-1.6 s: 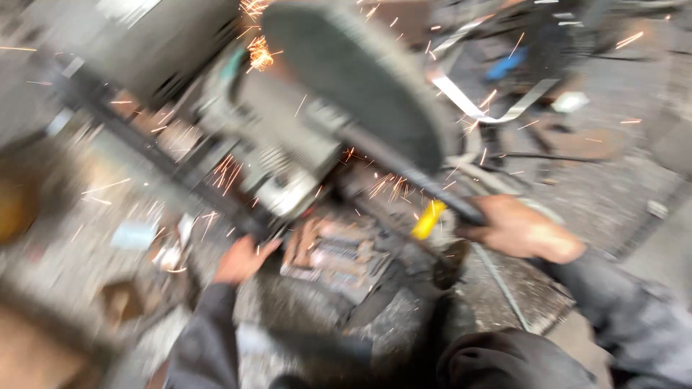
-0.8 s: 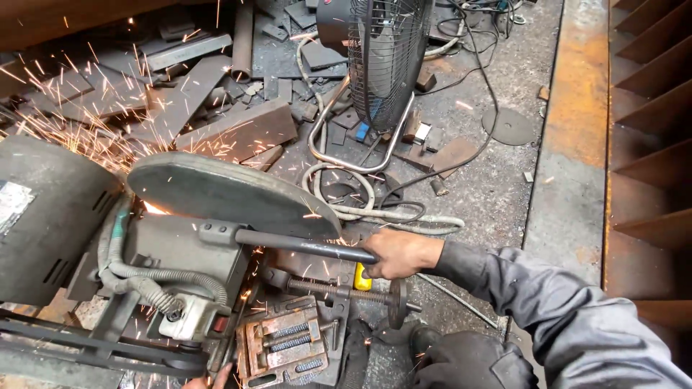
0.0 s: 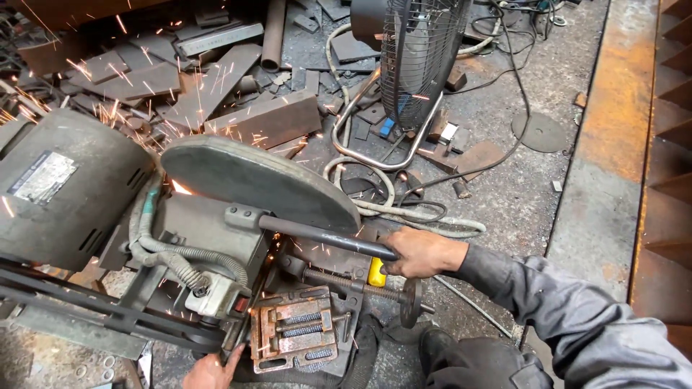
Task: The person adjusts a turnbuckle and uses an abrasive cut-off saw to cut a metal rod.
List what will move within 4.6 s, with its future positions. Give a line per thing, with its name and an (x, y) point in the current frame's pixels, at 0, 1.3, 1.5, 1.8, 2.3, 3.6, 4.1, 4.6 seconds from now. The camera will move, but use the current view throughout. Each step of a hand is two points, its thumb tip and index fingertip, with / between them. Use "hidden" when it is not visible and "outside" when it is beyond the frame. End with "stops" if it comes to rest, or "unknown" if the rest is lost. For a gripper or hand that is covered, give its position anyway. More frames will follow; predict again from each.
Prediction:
abrasive cut-off saw: (205, 221) (151, 191) (135, 184) (139, 186) (160, 167) (236, 216) (232, 223) (226, 213)
steel hook-and-eye turnbuckle: (235, 335) (193, 303) (183, 299) (184, 297) (187, 283) hidden hidden hidden
left hand: (239, 348)/(220, 346) (198, 319)/(173, 343) (189, 311)/(166, 334) (189, 311)/(169, 326) (192, 296)/(165, 319) unknown
right hand: (384, 274)/(387, 257) (359, 248)/(353, 214) (355, 244)/(355, 218) (352, 250)/(345, 216) (361, 255)/(365, 230) (382, 304)/(383, 286) (381, 309)/(384, 290) (383, 300)/(381, 274)

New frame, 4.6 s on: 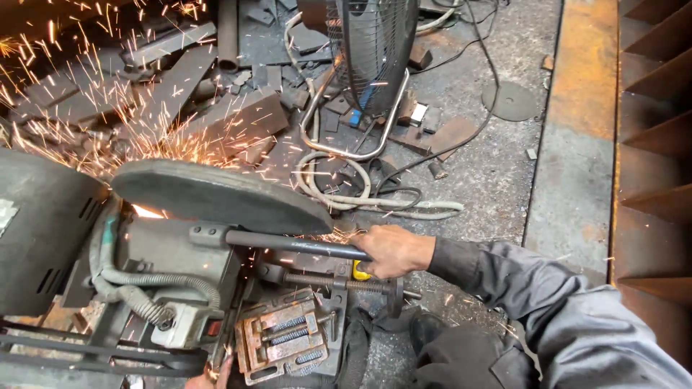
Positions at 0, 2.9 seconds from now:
abrasive cut-off saw: (173, 243) (66, 270)
right hand: (365, 271)/(357, 247) (35, 254)/(18, 231)

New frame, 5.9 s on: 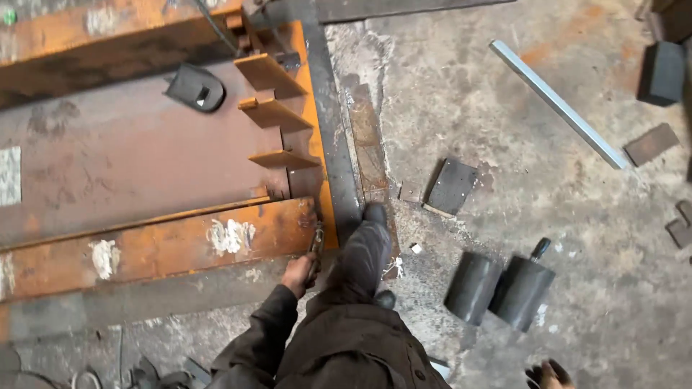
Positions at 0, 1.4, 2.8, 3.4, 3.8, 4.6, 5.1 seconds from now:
steel hook-and-eye turnbuckle: (316, 246) outside outside outside outside stops
left hand: (313, 254)/(316, 264) outside outside outside outside outside outside
right hand: (547, 360)/(550, 356) outside (309, 16)/(300, 7) (311, 26)/(306, 20) (309, 23)/(299, 16) (306, 23)/(290, 12) (308, 23)/(295, 19)

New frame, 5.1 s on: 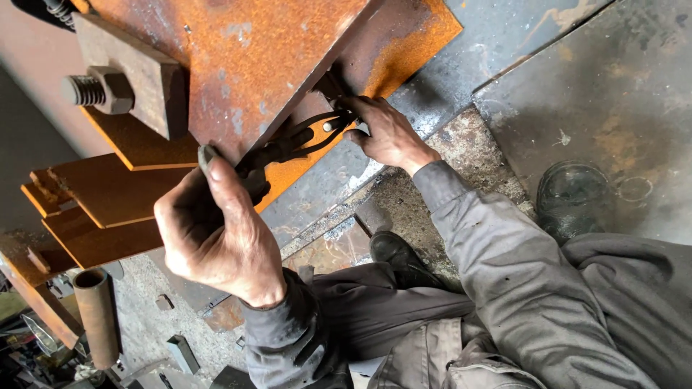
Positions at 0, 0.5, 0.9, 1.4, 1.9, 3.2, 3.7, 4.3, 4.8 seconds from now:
steel hook-and-eye turnbuckle: (294, 140) (291, 142) (295, 141) (319, 121) (315, 119) (330, 118) (335, 107) (339, 128) (270, 168)
left hand: (213, 163)/(208, 172) (222, 171)/(212, 165) (316, 158)/(277, 141) (319, 140)/(317, 138) (315, 126)/(304, 115) (338, 128)/(327, 116) (342, 115)/(330, 109) (340, 125)/(332, 114) (252, 193)/(233, 184)
right hand: (345, 133)/(338, 99) (326, 150)/(326, 109) (332, 148)/(325, 109) (340, 132)/(340, 95) (373, 125)/(363, 82) (376, 102)/(384, 90) (373, 121)/(370, 97) (366, 145)/(361, 128) (316, 241)/(308, 227)

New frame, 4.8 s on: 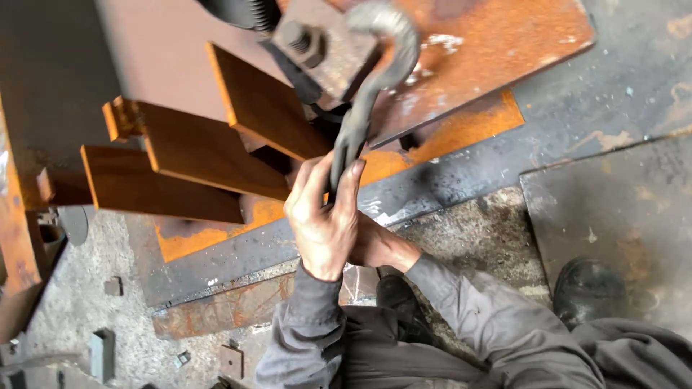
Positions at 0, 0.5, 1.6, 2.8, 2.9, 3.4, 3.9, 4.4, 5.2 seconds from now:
steel hook-and-eye turnbuckle: (344, 157) (319, 194) (282, 208) (319, 203) (318, 198) (320, 196) (317, 188) (319, 192) (324, 209)
left hand: (356, 165)/(339, 150) (327, 214)/(316, 168) (304, 287)/(286, 268) (326, 313)/(338, 280) (325, 319)/(341, 288) (329, 317)/(336, 288) (326, 314)/(329, 284) (326, 317)/(328, 288) (332, 319)/(331, 298)
right hand: (336, 246)/(332, 230) (317, 303)/(315, 297) (255, 214)/(274, 213) (309, 184)/(301, 173) (331, 172)/(301, 167) (299, 175)/(304, 166) (295, 163)/(323, 171) (305, 163)/(319, 166) (340, 180)/(298, 164)

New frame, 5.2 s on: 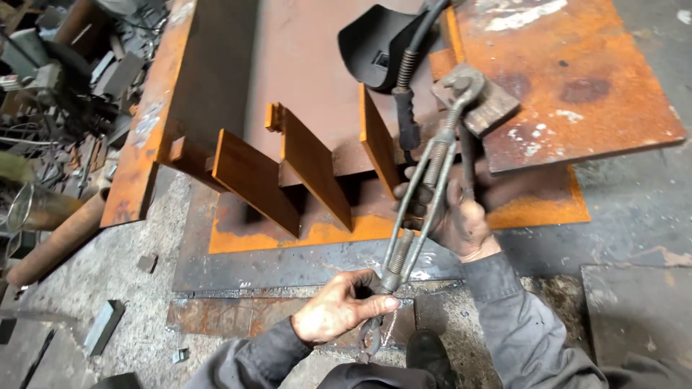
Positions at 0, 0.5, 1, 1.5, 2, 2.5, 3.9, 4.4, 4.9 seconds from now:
steel hook-and-eye turnbuckle: (419, 211) (415, 211) (416, 214) (415, 216) (412, 214) (405, 210) (399, 219) stops
left hand: (395, 305)/(387, 297) (391, 307)/(388, 293) (391, 311)/(387, 299) (388, 312)/(382, 295) (383, 308)/(377, 297) (383, 307)/(374, 294) (371, 316)/(360, 289) (367, 319)/(362, 294) (371, 317)/(361, 296)
right hand: (453, 184)/(410, 174) (435, 181)/(412, 173) (424, 181)/(406, 171) (415, 190)/(407, 183) (408, 187)/(401, 188) (398, 189)/(400, 194) (395, 195)/(386, 195) (384, 198)/(391, 195) (391, 208)/(386, 209)

